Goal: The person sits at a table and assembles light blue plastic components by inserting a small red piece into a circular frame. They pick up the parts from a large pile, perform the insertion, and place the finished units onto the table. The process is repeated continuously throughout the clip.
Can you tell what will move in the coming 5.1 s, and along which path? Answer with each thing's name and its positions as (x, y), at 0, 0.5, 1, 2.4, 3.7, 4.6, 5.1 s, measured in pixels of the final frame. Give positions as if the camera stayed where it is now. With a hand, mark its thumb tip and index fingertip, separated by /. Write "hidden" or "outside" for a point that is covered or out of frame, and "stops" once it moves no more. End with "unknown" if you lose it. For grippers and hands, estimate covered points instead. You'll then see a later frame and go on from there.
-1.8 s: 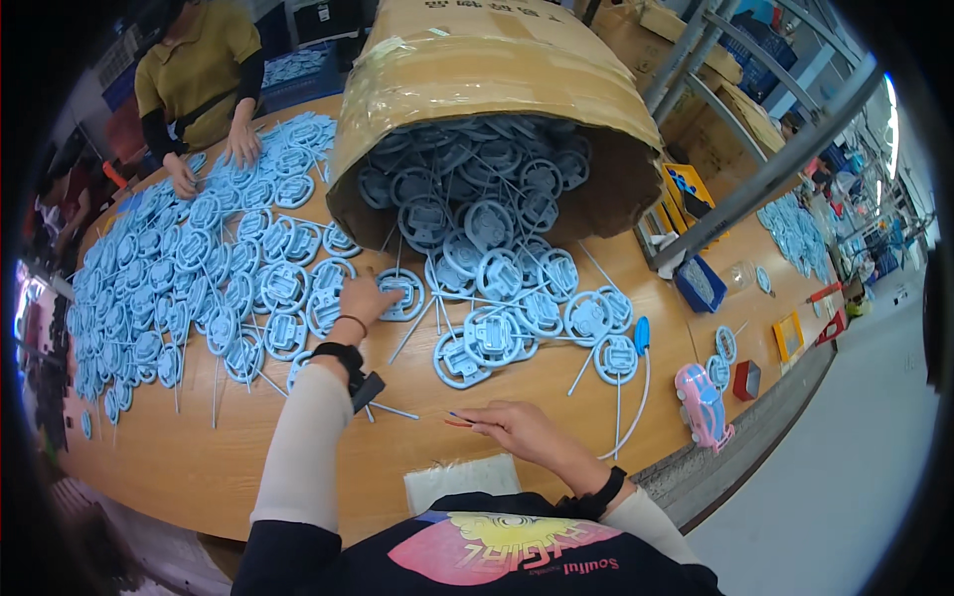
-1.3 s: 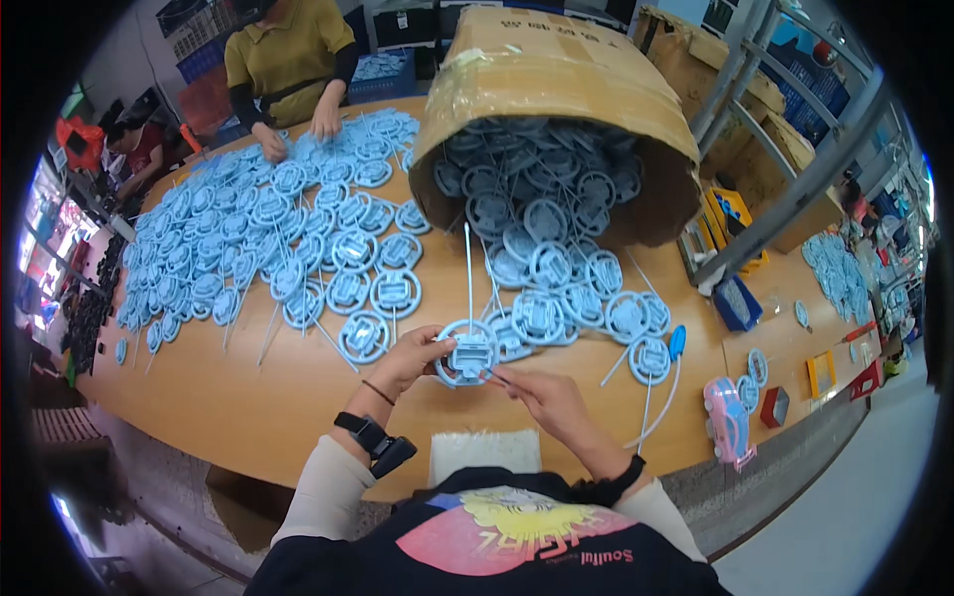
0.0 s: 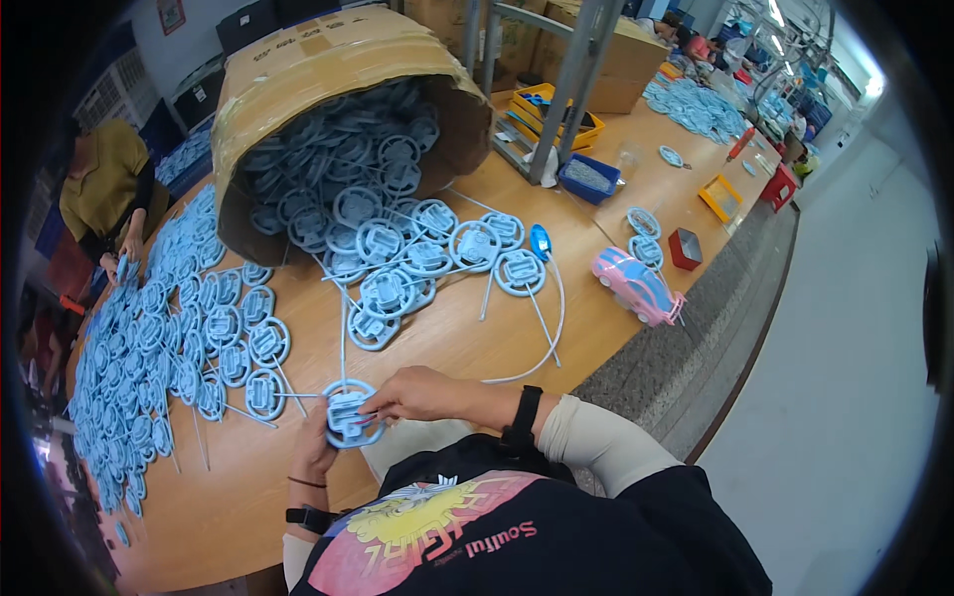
red and blue probe leads: (365, 416) (402, 355) (411, 351) (372, 421) (391, 387) (362, 405) (395, 394)
light blue toy steering wheel with antenna: (386, 292) (386, 292) (370, 336) (351, 415) hidden hidden hidden
light blue toy steering wheel with antenna: (371, 323) (371, 323) (371, 323) (371, 323) (374, 393) (348, 399) (253, 381)
left hand: (316, 394)/(342, 390) (342, 303)/(340, 304) (356, 323)/(362, 324) (324, 403)/(344, 397) (361, 384)/(366, 386) (321, 395)/(346, 383) (229, 392)/(245, 377)
right hand: (386, 413)/(367, 410) (419, 359)/(400, 346) (428, 357)/(408, 341) (392, 421)/(376, 414) (403, 393)/(387, 385) (388, 403)/(360, 401) (410, 398)/(392, 390)

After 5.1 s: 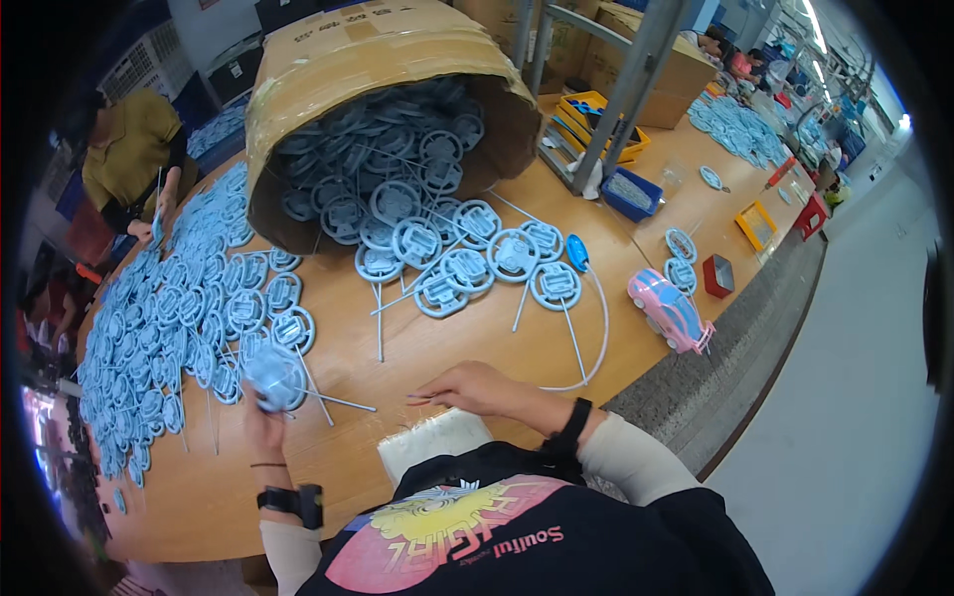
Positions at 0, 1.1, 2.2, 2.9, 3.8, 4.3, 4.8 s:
red and blue probe leads: (420, 399) (430, 381) (400, 397) (388, 400) (608, 344) (532, 343) (467, 367)
light blue toy steering wheel with antenna: (467, 270) (385, 378) (390, 387) (379, 388) hidden hidden hidden
light blue toy steering wheel with antenna: (513, 255) (513, 255) (513, 255) (513, 255) (499, 263) (394, 301) (408, 306)
light blue toy steering wheel with antenna: (543, 241) (543, 241) (543, 241) (543, 241) (542, 241) (449, 297) (439, 304)
light blue toy steering wheel with antenna: (555, 285) (555, 285) (555, 285) (555, 285) (554, 292) (430, 360) (425, 365)
left hand: (248, 380)/(266, 366) (372, 364)/(367, 335) (360, 392)/(370, 373) (345, 384)/(371, 371) (570, 284)/(558, 248) (439, 331)/(450, 309) (429, 302)/(407, 281)
right hand: (435, 405)/(417, 395) (441, 384)/(424, 370) (421, 402)/(398, 392) (407, 402)/(386, 396) (623, 363)/(616, 328) (551, 358)/(535, 332) (488, 377)/(471, 353)

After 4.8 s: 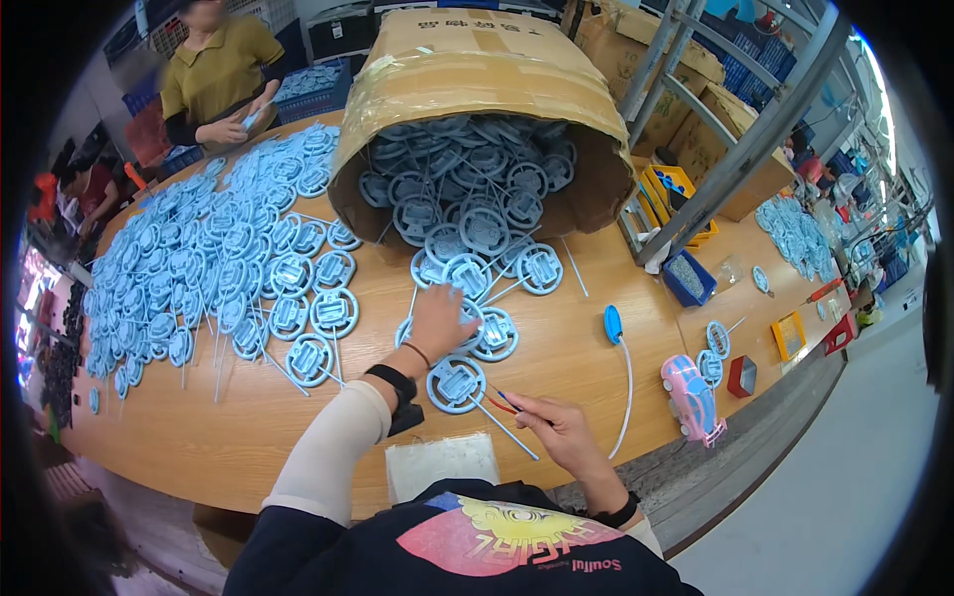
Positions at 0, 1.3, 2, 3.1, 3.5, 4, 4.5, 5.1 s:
red and blue probe leads: (505, 404) (428, 403) (462, 398) (441, 409) (428, 409) (430, 414) (418, 417) (492, 395)
light blue toy steering wheel with antenna: (488, 322) (488, 322) (488, 322) (390, 377) (405, 393) (427, 402) (422, 412) hidden
light blue toy steering wheel with antenna: (455, 323) (423, 388) hidden hidden hidden hidden hidden hidden
left hand: (475, 326)/(459, 299) (388, 376)/(412, 369) (290, 302)/(306, 292) (370, 352)/(378, 349) (379, 367)/(387, 356) (387, 384)/(402, 374) (378, 382)/(407, 380) (433, 371)/(436, 337)
right hand: (522, 419)/(513, 393) (447, 419)/(432, 402) (475, 408)/(463, 390) (462, 421)/(445, 401) (450, 424)/(431, 404) (455, 427)/(436, 412) (435, 429)/(417, 413) (505, 402)/(495, 387)

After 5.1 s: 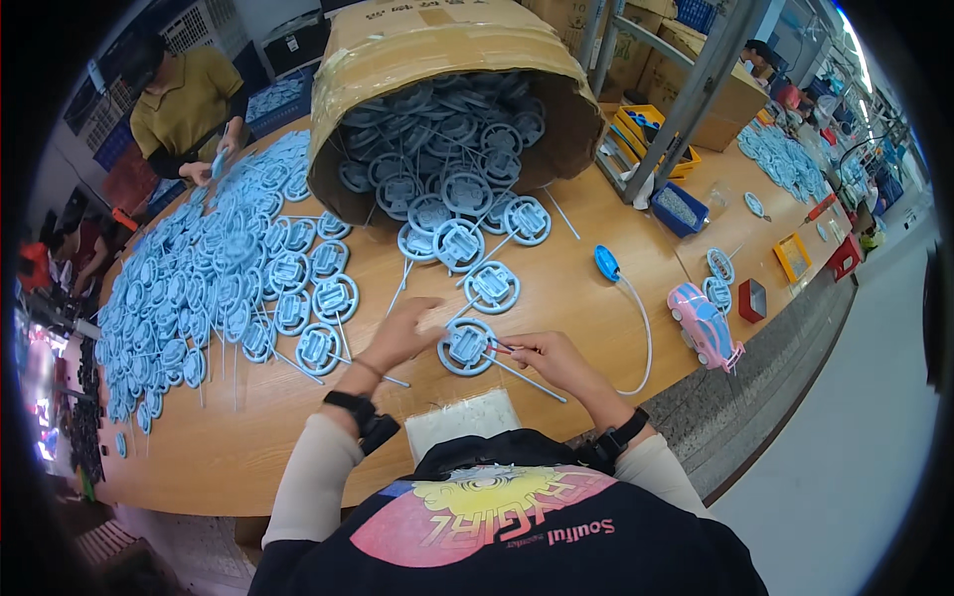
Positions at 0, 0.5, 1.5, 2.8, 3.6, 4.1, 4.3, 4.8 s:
red and blue probe leads: (501, 347) (498, 363) (464, 367) (550, 344) (465, 354) (458, 306) (462, 326) (473, 355)
light blue toy steering wheel with antenna: (490, 286) (490, 286) (490, 286) (498, 328) (455, 366) (432, 360) (430, 362) (434, 370)
light blue toy steering wheel with antenna: (467, 346) (451, 376) (453, 358) hidden hidden hidden hidden hidden
left hand: (440, 335)/(439, 302) (456, 373)/(450, 352) (418, 344)/(444, 344) (516, 356)/(517, 333) (475, 367)/(463, 342) (457, 364)/(444, 332) (451, 362)/(430, 332) (436, 378)/(416, 350)
right hand: (515, 353)/(503, 339) (513, 367)/(498, 352) (478, 380)/(460, 362) (568, 352)/(552, 338) (481, 352)/(465, 344) (480, 310)/(465, 299) (481, 329)/(463, 314) (490, 359)/(469, 348)

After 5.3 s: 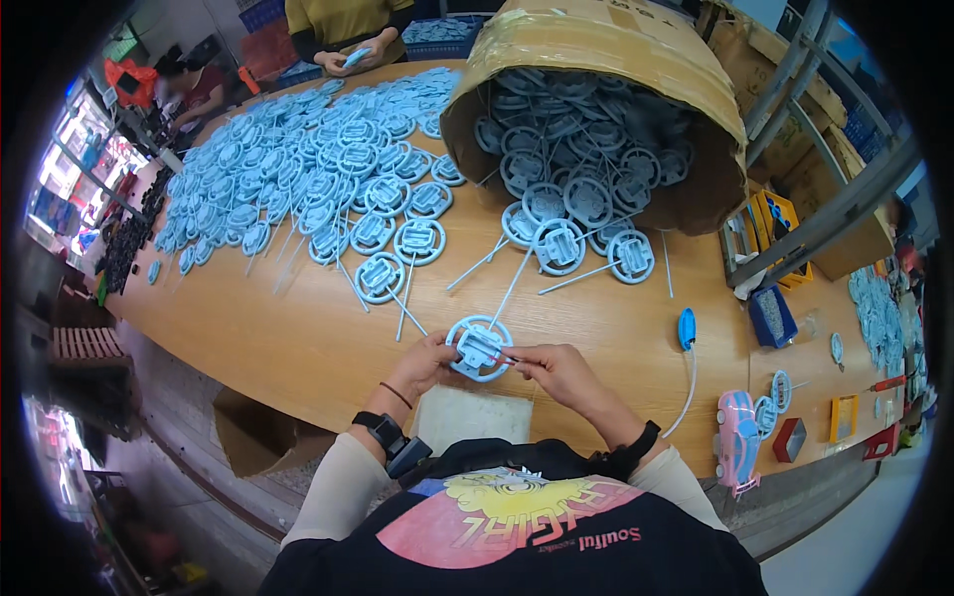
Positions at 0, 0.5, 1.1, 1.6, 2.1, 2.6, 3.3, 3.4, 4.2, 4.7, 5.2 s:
red and blue probe leads: (504, 358) (512, 350) (525, 351) (542, 357) (515, 351) (546, 401) stops
light blue toy steering wheel with antenna: (479, 347) (498, 336) (511, 327) (520, 335) (488, 337) hidden hidden hidden hidden hidden hidden
bunch of light blue toy steering wheels: hidden hidden hidden hidden hidden (585, 167) hidden hidden (566, 236) (561, 255) (561, 274)
left hand: (457, 355)/(466, 338) (477, 354)/(483, 323) (474, 323)/(487, 313) (462, 314)/(491, 308) (448, 322)/(465, 321) (306, 163)/(324, 169) (472, 156)/(466, 140) (486, 158)/(479, 142) (509, 178)/(498, 159) (534, 230)/(527, 204) (509, 128)/(505, 108)
right hand: (519, 366)/(505, 349) (521, 358)/(506, 339) (534, 357)/(514, 338) (520, 360)/(508, 344) (502, 362)/(490, 349) (563, 330)/(558, 314) (666, 182)/(674, 177) (668, 186)/(677, 181) (640, 188)/(648, 179) (586, 209)/(596, 202) (660, 183)/(674, 181)

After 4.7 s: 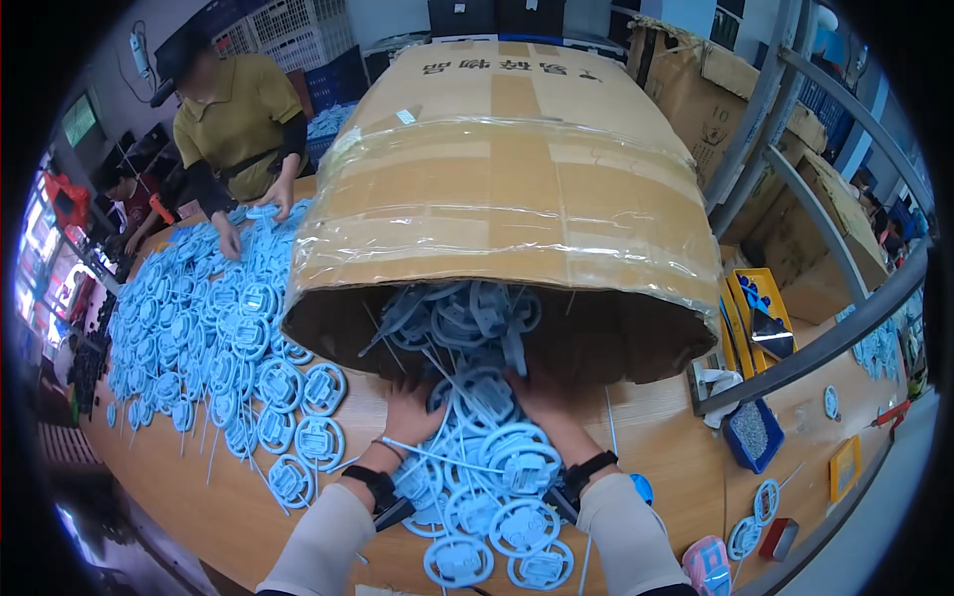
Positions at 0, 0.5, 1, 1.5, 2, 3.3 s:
bunch of light blue toy steering wheels: (480, 440) (478, 472) (478, 472) (491, 436) (490, 484) (490, 484)
light blue toy steering wheel with antenna: hidden hidden hidden hidden (415, 364) outside
left hand: (447, 405)/(436, 372) (389, 292)/(379, 266) (414, 298)/(405, 276) (457, 299)/(451, 277) (413, 375)/(410, 355) outside
right hand: (505, 371)/(521, 351) (601, 306)/(620, 293) (613, 311)/(625, 296) (567, 316)/(573, 295) (517, 374)/(514, 354) outside

